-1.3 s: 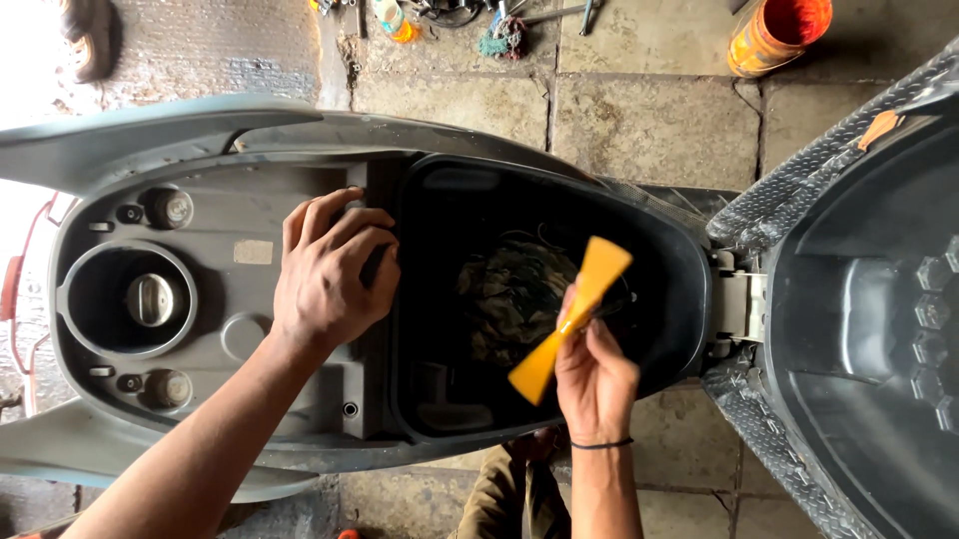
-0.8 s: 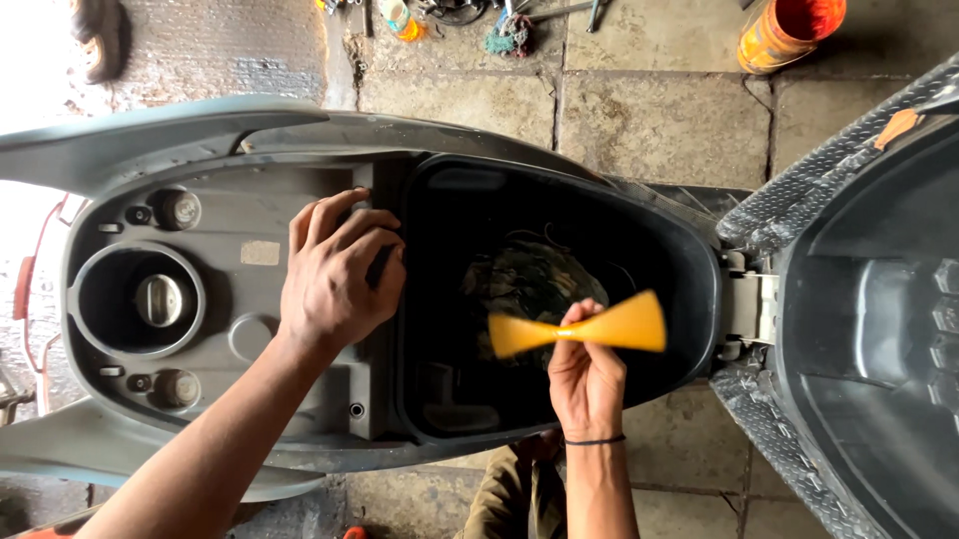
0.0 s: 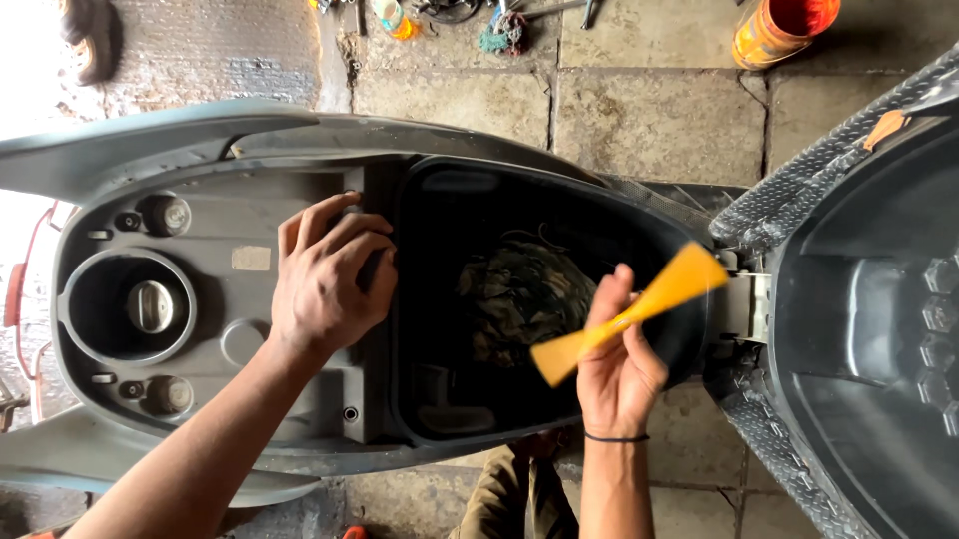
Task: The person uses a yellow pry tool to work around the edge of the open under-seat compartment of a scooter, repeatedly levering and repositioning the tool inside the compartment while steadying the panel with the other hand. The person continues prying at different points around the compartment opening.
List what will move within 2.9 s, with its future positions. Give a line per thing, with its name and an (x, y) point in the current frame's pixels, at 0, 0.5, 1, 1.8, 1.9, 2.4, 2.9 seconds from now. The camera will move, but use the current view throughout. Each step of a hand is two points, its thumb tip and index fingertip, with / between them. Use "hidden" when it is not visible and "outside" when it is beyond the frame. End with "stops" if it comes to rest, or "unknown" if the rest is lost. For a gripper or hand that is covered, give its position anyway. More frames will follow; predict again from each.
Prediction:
yellow T-handle wrench: (617, 322) (596, 322) (588, 332) (544, 372) (505, 387) (448, 367) (448, 367)
right hand: (644, 312)/(636, 286) (627, 306)/(617, 300) (618, 314)/(613, 298) (555, 306)/(535, 318) (515, 315)/(498, 335) (605, 286)/(621, 264) (606, 273)/(634, 259)

